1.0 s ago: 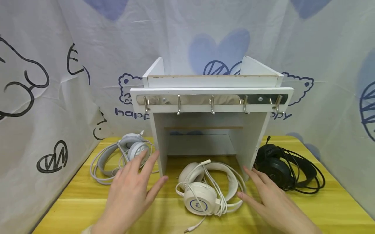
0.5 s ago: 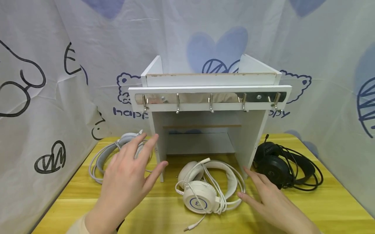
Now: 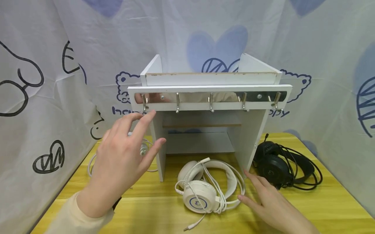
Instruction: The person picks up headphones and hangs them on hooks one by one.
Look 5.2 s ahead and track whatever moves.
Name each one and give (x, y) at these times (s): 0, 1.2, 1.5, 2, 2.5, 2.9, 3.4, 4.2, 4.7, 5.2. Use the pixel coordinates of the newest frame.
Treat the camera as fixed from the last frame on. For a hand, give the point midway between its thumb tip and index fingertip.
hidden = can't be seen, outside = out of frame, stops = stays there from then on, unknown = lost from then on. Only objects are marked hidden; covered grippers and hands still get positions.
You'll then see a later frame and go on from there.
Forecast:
left hand: (160, 126) (165, 91) (169, 88) stops

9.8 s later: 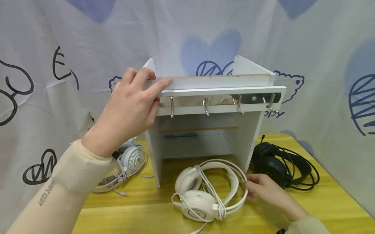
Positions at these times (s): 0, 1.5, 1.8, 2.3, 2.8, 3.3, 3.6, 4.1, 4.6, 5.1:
cream white headphones: (210, 191) (217, 194) (221, 196) (226, 197) (231, 196) (232, 196) (232, 196) (234, 194) (238, 190) (241, 183)
right hand: (239, 179) (238, 164) (238, 162) (239, 158) (239, 155) (240, 156) (239, 156) (239, 154) (240, 152) (242, 150)

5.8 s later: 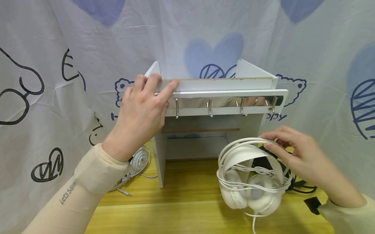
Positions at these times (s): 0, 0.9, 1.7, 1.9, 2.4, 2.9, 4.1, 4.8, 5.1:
cream white headphones: (254, 177) (264, 171) (270, 164) (272, 161) (274, 155) (273, 151) (273, 151) (270, 152) (267, 150)
right hand: (257, 141) (268, 134) (278, 125) (279, 122) (281, 115) (280, 113) (279, 114) (277, 115) (276, 115)

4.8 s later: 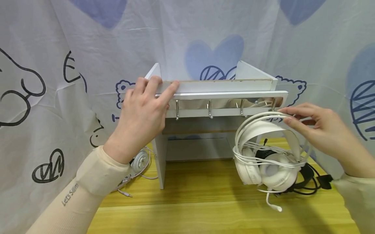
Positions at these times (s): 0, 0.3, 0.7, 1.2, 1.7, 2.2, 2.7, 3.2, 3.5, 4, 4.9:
right hand: (277, 116) (276, 116) (274, 116) (275, 117) (277, 118) (284, 119) (289, 119) (298, 121) (301, 123) (309, 128) (312, 143)

